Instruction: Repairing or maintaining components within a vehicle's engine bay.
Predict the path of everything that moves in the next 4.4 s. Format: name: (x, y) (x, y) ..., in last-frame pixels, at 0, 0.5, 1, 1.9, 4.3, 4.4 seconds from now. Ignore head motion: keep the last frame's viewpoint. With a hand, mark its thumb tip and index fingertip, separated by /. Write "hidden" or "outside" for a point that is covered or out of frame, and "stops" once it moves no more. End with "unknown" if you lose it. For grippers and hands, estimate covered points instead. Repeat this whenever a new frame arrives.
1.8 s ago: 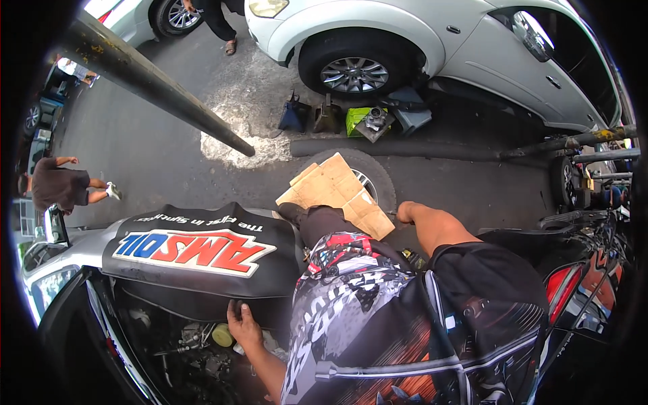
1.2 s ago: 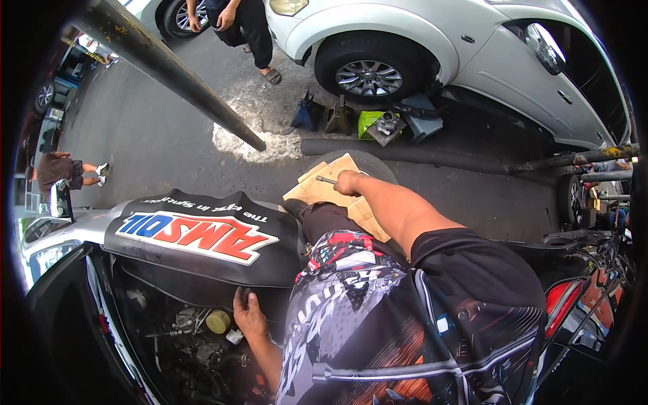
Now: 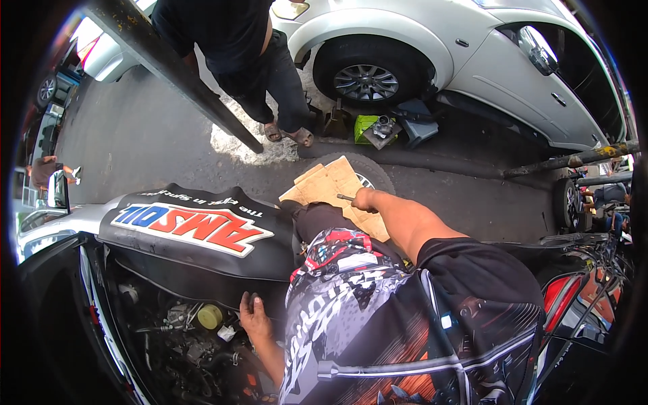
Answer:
metal socket extension bar: (347, 197) (302, 194) (243, 269) (290, 253) (410, 153) (407, 157)
left hand: (257, 298)/(248, 293) (257, 293)/(247, 287) (256, 299)/(246, 292) (275, 282)/(264, 276) (406, 145)/(407, 147) (404, 149)/(404, 152)
right hand: (353, 204)/(363, 209) (314, 200)/(321, 198) (263, 262)/(262, 257) (312, 253)/(311, 245) (436, 144)/(437, 148) (432, 143)/(433, 147)

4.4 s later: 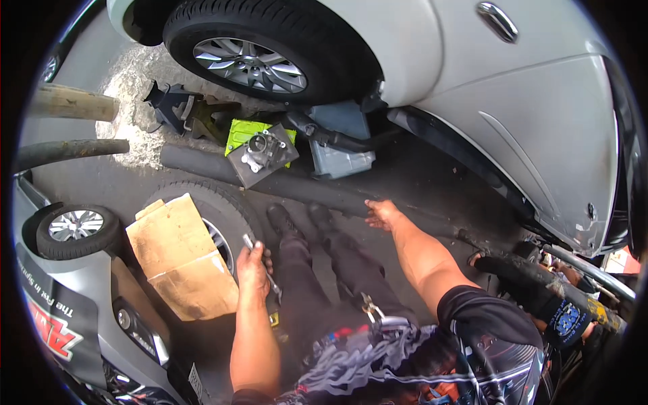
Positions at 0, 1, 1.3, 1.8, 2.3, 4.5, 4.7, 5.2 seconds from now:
metal socket extension bar: (260, 265) (259, 234) (250, 224) (242, 189) (256, 198) (97, 350) (90, 375) hidden
metal tray with throttle body: (262, 154) (262, 154) (262, 154) (261, 152) (282, 158) hidden hidden hidden
black plastic intake pipe: (332, 137) (324, 114) (321, 113) (321, 114) (321, 114) hidden hidden hidden
left hand: (260, 243)/(262, 246) (267, 229)/(267, 234) (252, 211)/(253, 213) (242, 181)/(241, 179) (257, 188)/(256, 185) (99, 356)/(96, 342) (108, 375)/(107, 365) outside/(116, 404)
right hand: (364, 202)/(369, 204) (355, 112)/(351, 119) (342, 122)/(341, 130) (278, 143)/(297, 143) (305, 158)/(316, 154) (95, 353)/(101, 348) (86, 377)/(89, 366) unknown

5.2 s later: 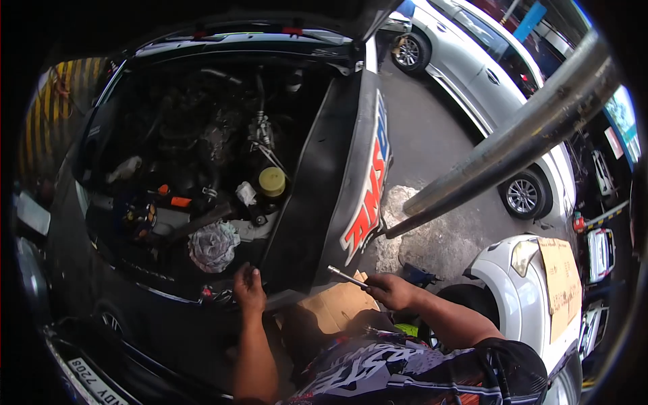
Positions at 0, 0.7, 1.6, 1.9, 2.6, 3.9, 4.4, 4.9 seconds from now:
metal socket extension bar: (350, 278) (346, 179) (296, 121) (297, 122) (199, 163) hidden hidden hidden
left hand: (256, 271)/(249, 264) (214, 154)/(196, 156) (208, 154)/(192, 161) (210, 152)/(192, 157) (190, 223)/(172, 239) (187, 181)/(172, 186) (252, 127)/(248, 131) (253, 129)/(248, 133)
right hand: (369, 291)/(366, 288) (362, 185)/(364, 187) (310, 118)/(310, 116) (311, 119)/(311, 116) (226, 158)/(217, 153) (275, 113)/(276, 112) (254, 123)/(254, 124) (253, 126)/(250, 130)

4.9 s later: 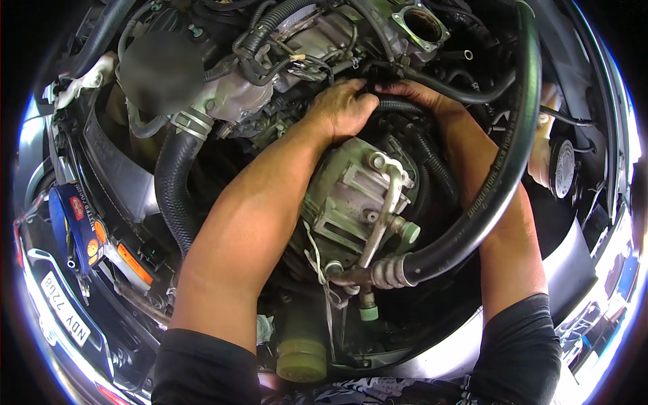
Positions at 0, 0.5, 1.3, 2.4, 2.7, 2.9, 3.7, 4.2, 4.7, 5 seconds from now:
left hand: (372, 95)/(357, 82) (370, 83)/(364, 87) (399, 44)/(386, 47) (392, 45)/(369, 37) (388, 53)/(366, 45) (391, 37)/(377, 32) outside (363, 104)/(355, 92) (383, 117)/(356, 70) (378, 101)/(377, 75)

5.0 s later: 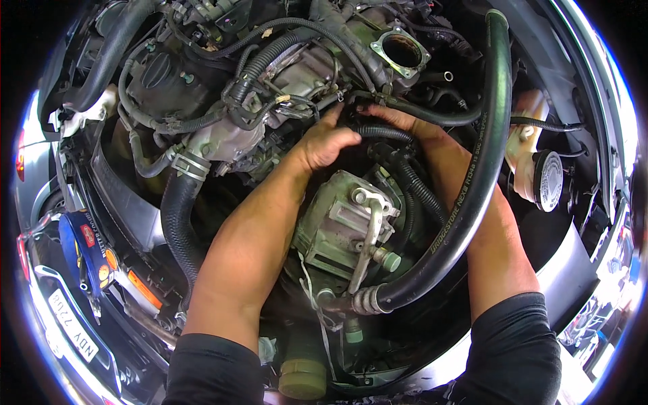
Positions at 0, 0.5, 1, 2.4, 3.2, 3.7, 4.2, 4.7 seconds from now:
left hand: (365, 132)/(364, 104) (332, 94)/(341, 100) (354, 127)/(351, 115) (367, 147)/(368, 135) (357, 140)/(353, 115) (353, 133)/(343, 117) (347, 114)/(363, 119) (350, 118)/(363, 116)
right hand: (359, 110)/(355, 108) (361, 111)/(355, 105) (366, 105)/(367, 103) (360, 151)/(355, 107) (356, 157)/(353, 106) (354, 157)/(354, 101) (349, 158)/(349, 111) (347, 158)/(350, 105)

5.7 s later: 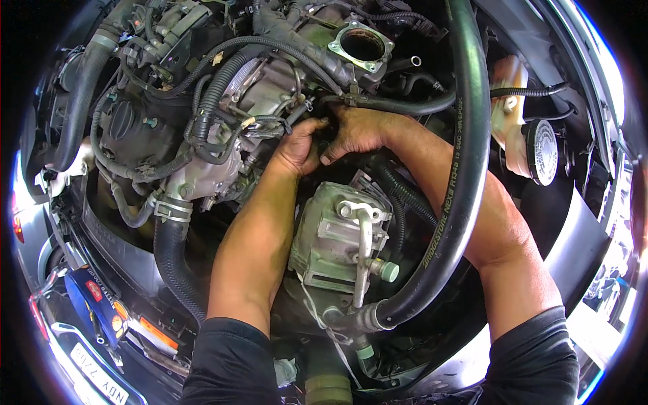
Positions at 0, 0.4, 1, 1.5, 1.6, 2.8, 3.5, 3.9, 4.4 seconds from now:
left hand: (324, 115)/(342, 112) (316, 141)/(314, 138) outside/(256, 396) (132, 360)/(121, 355) (131, 355)/(115, 351) (137, 291)/(112, 286) stops
right hand: (330, 165)/(324, 113) (331, 156)/(329, 108) (417, 170)/(408, 143) (402, 379)/(401, 356) outside/(332, 400) (492, 294)/(491, 269) (379, 135)/(375, 115) (353, 125)/(354, 142) (348, 127)/(349, 139)

